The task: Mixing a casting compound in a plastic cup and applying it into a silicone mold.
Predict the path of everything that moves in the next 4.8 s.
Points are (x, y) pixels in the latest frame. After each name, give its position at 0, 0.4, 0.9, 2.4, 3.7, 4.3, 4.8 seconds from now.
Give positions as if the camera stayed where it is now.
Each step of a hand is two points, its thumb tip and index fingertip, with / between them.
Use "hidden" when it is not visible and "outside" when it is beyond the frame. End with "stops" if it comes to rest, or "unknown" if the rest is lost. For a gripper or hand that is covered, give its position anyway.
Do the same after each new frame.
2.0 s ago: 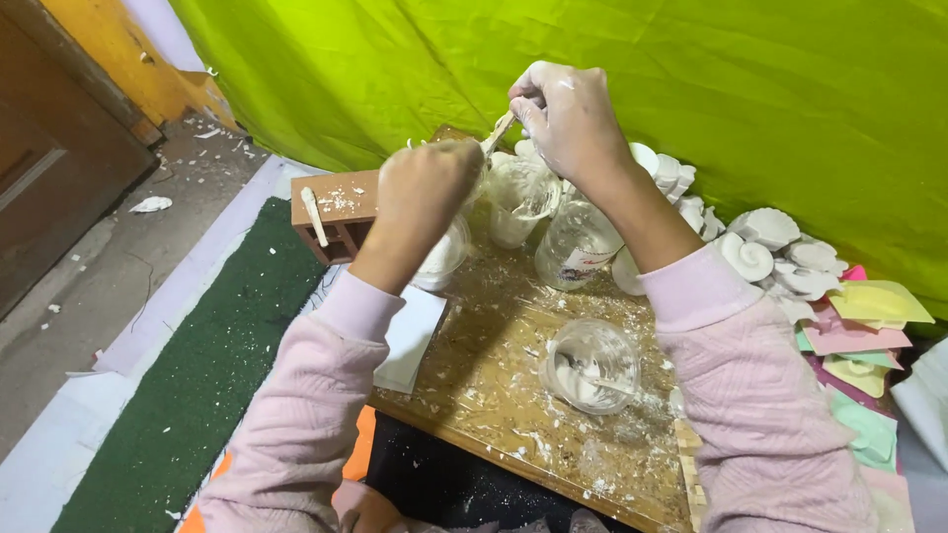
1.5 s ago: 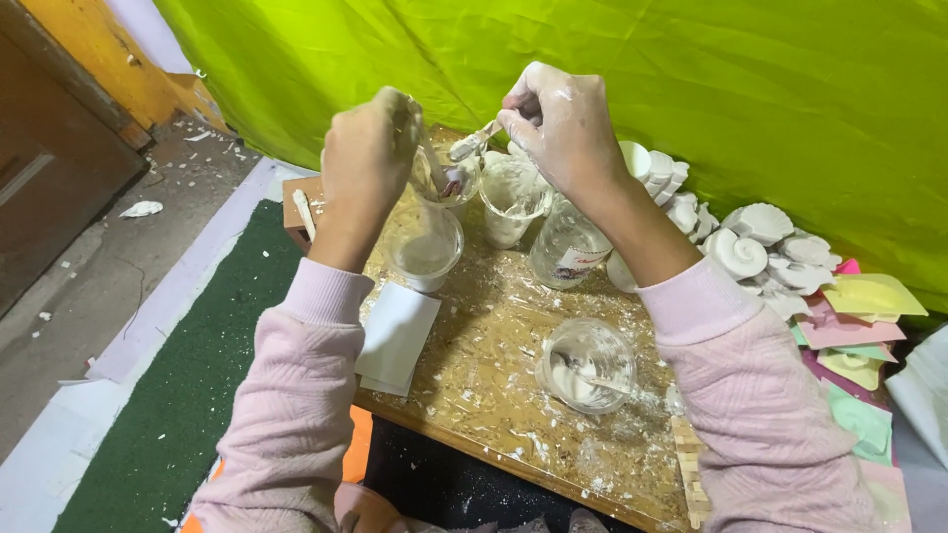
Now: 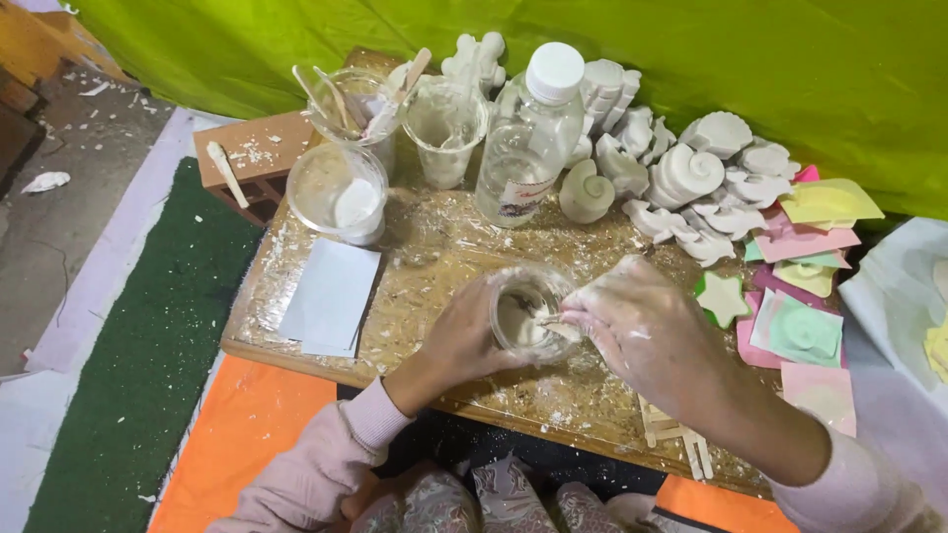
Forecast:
clear plastic mixing cup with plaster: (530, 312) (546, 339) (558, 341) (541, 346) (552, 352) (539, 353) (557, 343)
wooden stirring stick: (551, 321) (555, 337) (565, 340) (547, 342) (566, 341) (551, 344) (577, 332)
left hand: (542, 363)/(528, 272) (543, 362)/(526, 290) (549, 362)/(536, 300) (528, 362)/(540, 308) (534, 376)/(546, 306) (532, 366)/(543, 302) (540, 382)/(550, 304)
right hand: (588, 315)/(572, 305) (590, 365)/(583, 356) (630, 359)/(610, 347) (576, 358)/(565, 352) (611, 363)/(605, 380) (570, 355)/(564, 340) (599, 344)/(602, 347)

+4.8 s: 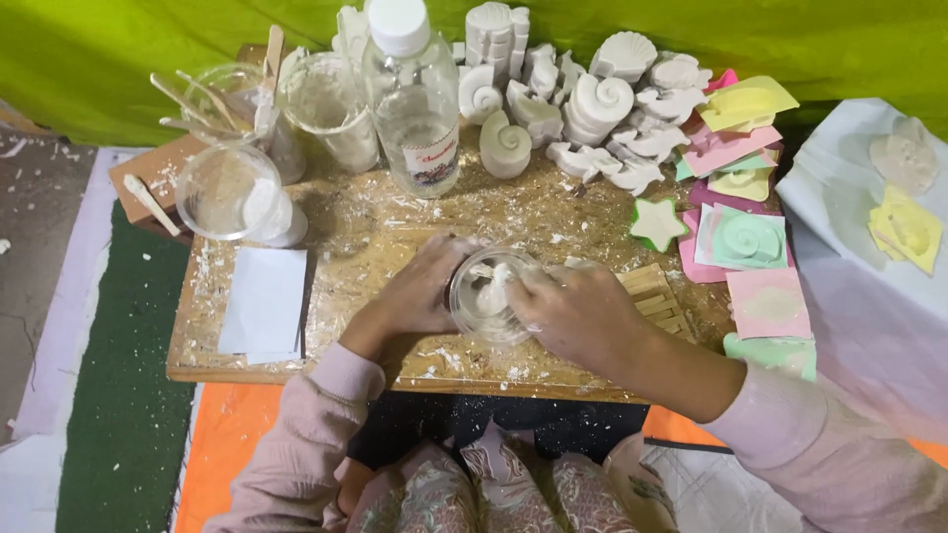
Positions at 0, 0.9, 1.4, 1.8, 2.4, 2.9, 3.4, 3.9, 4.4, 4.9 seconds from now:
wooden stirring stick: (499, 278) (500, 286) (509, 297) (494, 292) (503, 291) (499, 291) (509, 301) (485, 297) (487, 292) (498, 285)
left hand: (484, 336)/(483, 259) (484, 340)/(481, 259) (470, 322)/(473, 245) (488, 293)/(490, 285) (470, 324)/(480, 258) (479, 266)/(488, 278) (468, 316)/(476, 266) (471, 318)/(484, 271) (461, 323)/(476, 267) (467, 323)/(477, 262)
right hand: (522, 285)/(529, 288) (533, 292)/(534, 299) (544, 287)/(542, 299) (518, 298)/(517, 294) (522, 294)/(537, 311) (537, 306)/(542, 314) (526, 306)/(534, 312) (507, 297)/(519, 309) (502, 303)/(514, 304) (528, 302)/(525, 298)

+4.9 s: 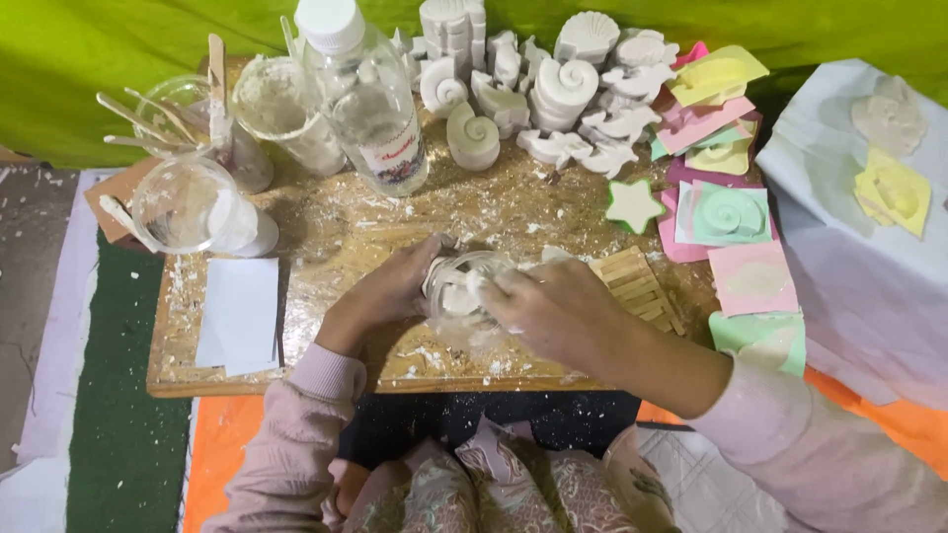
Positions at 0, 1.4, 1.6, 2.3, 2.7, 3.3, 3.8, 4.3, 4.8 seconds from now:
clear plastic mixing cup with plaster: (467, 298) (465, 303) (468, 299) (465, 304) (466, 284) (455, 278) (450, 293) (465, 292) (459, 295)
wooden stirring stick: (472, 277) (471, 286) (476, 289) (474, 283) (477, 261) (453, 258) (450, 275) (474, 279) (458, 277)
left hand: (451, 317)/(455, 255) (460, 285)/(469, 271) (459, 304)/(455, 276) (459, 334)/(455, 265) (470, 302)/(438, 231) (464, 296)/(443, 240) (450, 305)/(442, 247) (444, 316)/(440, 245) (454, 311)/(447, 263)
right hand: (504, 291)/(502, 287) (483, 303)/(486, 295) (494, 297)/(492, 297) (497, 282)/(500, 284) (507, 263)/(510, 266) (501, 249)/(499, 255) (485, 273)/(510, 278) (497, 278)/(513, 290) (479, 273)/(492, 287)

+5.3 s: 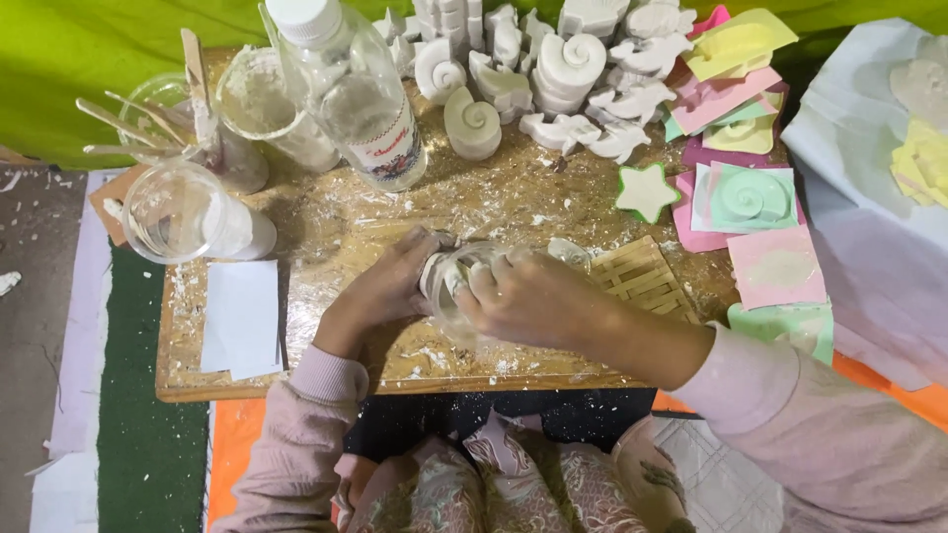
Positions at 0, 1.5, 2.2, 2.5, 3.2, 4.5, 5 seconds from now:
wooden stirring stick: (459, 274) (467, 283) (459, 290) (462, 290) (468, 288) (482, 297) (480, 284)
left hand: (448, 316)/(451, 241) (457, 314)/(451, 260) (443, 308)/(447, 270) (445, 321)/(453, 260) stops
right hand: (475, 293)/(502, 293) (494, 297)/(495, 296) (471, 303)/(480, 299) (474, 295)/(494, 288) (492, 296)/(493, 290) (521, 305)/(515, 306) (493, 298)/(500, 297)

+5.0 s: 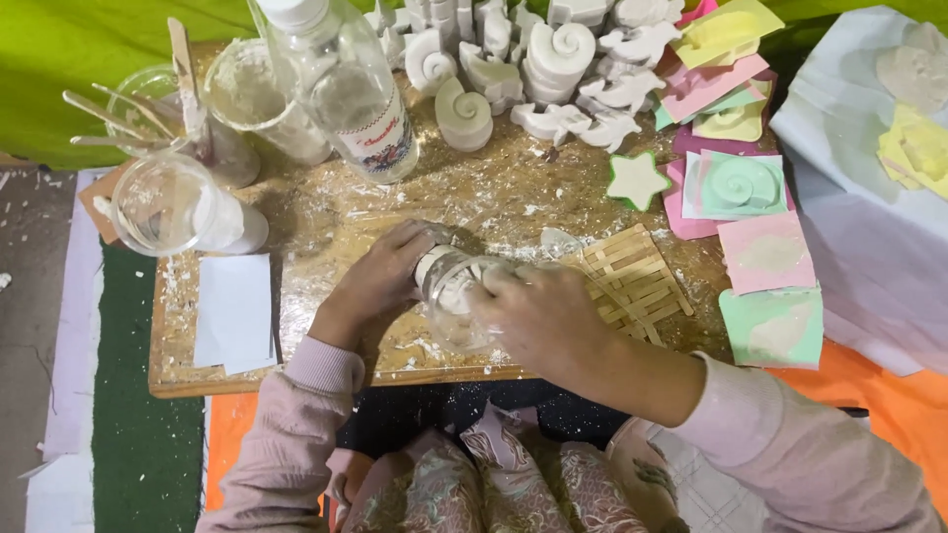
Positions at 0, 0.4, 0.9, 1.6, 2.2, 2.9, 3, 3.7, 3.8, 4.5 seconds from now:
wooden stirring stick: (471, 275) (455, 281) (448, 282) (479, 292) (467, 290) (460, 284) (464, 284) (451, 290) stops
left hand: (444, 291)/(442, 250) (432, 289)/(441, 249) (435, 292)/(445, 245) (428, 308)/(434, 253) (440, 308)/(441, 254) (458, 312)/(443, 260) (460, 298)/(443, 259) (444, 290)/(436, 259) (443, 293)/(441, 255) (438, 300)/(434, 255)
right hand: (485, 288)/(493, 288) (465, 294)/(464, 288) (458, 276)/(472, 283) (514, 320)/(510, 317) (486, 280)/(483, 276) (476, 287)/(480, 283) (480, 282)/(484, 279) (454, 306)/(458, 293) (469, 309)/(474, 290) (467, 294)/(476, 285)

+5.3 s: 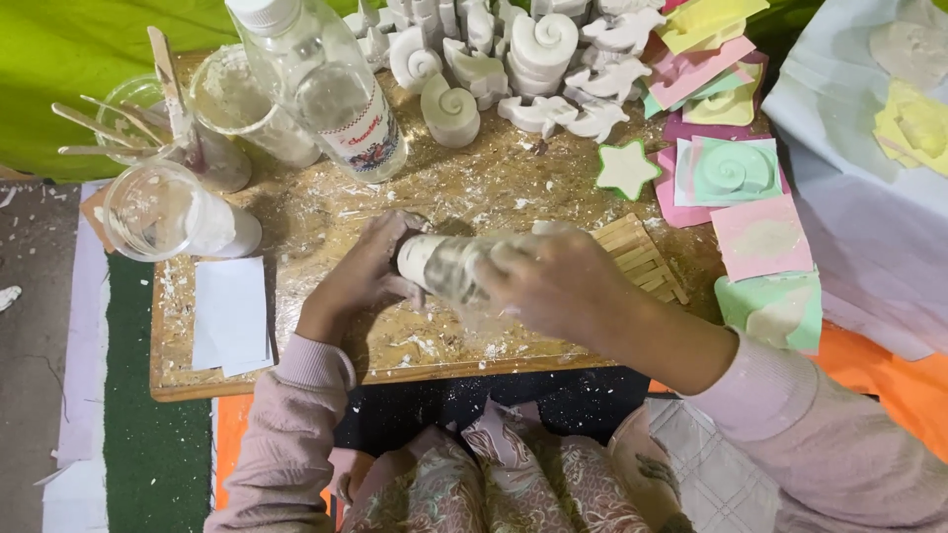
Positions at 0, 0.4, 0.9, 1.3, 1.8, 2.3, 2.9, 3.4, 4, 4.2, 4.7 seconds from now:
clear plastic mixing cup with plaster: (449, 269) (421, 260) (424, 293) (430, 289) (434, 280) (416, 275) (415, 282) (405, 279) (404, 271) stops
wooden stirring stick: (470, 262) (429, 230) (420, 294) (440, 287) (455, 269) (426, 287) (432, 290) (424, 288) (424, 272) (427, 274) (431, 267)
left hand: (429, 302)/(419, 215) (329, 214)/(396, 209) (383, 213)/(432, 245) (404, 213)/(437, 249) (405, 213)/(429, 240) (398, 209)/(426, 233) (379, 204)/(412, 223) (361, 200)/(400, 213) (350, 201)/(391, 208) stops
right hand: (497, 271)/(493, 261) (476, 240)/(475, 249) (441, 306)/(437, 297) (453, 278)/(478, 291) (486, 281)/(491, 278) (443, 284)/(439, 286) (443, 296)/(447, 292) (469, 299)/(467, 315) (459, 285)/(461, 283) (465, 294)/(470, 287) (475, 292)/(482, 290)

